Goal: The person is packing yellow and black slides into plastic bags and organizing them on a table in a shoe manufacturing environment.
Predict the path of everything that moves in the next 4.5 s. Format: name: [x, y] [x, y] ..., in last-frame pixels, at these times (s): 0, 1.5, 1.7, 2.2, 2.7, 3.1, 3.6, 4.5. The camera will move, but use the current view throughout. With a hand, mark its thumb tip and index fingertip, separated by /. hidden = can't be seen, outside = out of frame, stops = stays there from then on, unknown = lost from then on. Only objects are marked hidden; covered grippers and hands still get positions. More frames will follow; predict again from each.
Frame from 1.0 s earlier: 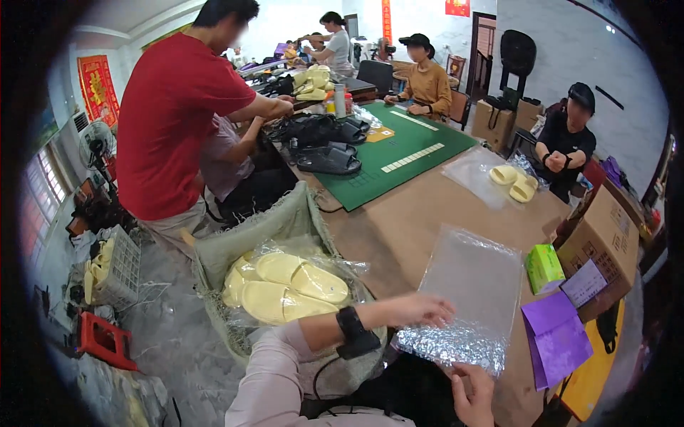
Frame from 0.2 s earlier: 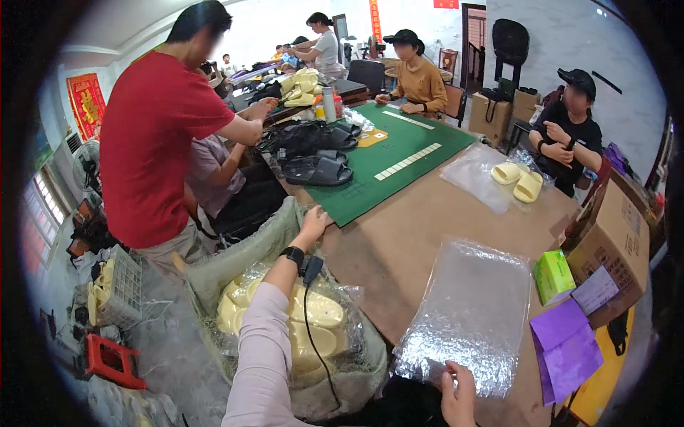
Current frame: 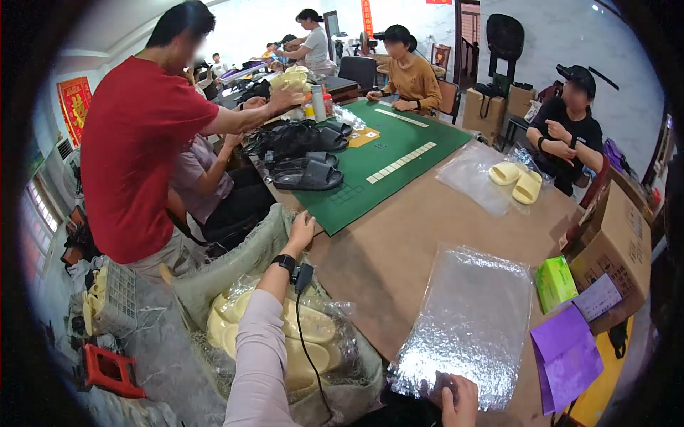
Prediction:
black slide sandal: [307, 177] [307, 177] [307, 177] [304, 180] [351, 203] [393, 233] [393, 247] [387, 247]
black slide sandal: [307, 162] [307, 162] [307, 162] [307, 162] [343, 180] [373, 203] [366, 205] [385, 215]
left hand: [313, 218]/[308, 211] [319, 221]/[314, 212] [321, 218]/[315, 206] [309, 199]/[311, 190] [359, 226]/[361, 216] [407, 251]/[409, 242] [391, 225]/[391, 208] [378, 220]/[377, 220]
right hand: [448, 391]/[454, 377] [457, 389]/[458, 367] [465, 383]/[465, 366] [461, 392]/[457, 384] [453, 398]/[456, 380] [439, 418]/[445, 397] [437, 423]/[441, 405] [439, 419]/[442, 405]

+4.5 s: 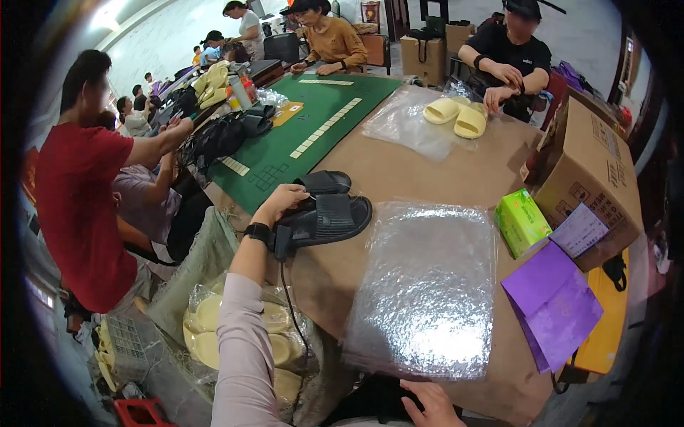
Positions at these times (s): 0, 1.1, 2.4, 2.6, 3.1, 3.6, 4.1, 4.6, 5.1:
black slide sandal: [325, 220] [329, 197] [418, 270] stops
black slide sandal: [313, 188] [292, 179] [376, 267] stops
left hand: [307, 195]/[307, 196] [308, 192]/[298, 194] [410, 224]/[416, 219] [377, 227]/[381, 223] [351, 235]/[350, 228] [369, 230]/[364, 225] [380, 231]/[375, 225] [382, 230]/[378, 225] [393, 255]/[391, 248]
right hand: [408, 400]/[408, 384] [437, 397]/[439, 378] [443, 369]/[426, 345] [429, 369]/[418, 346] [408, 376]/[405, 348] [409, 374]/[423, 342] [412, 375]/[421, 346] [409, 373]/[427, 336] [454, 376]/[473, 335]

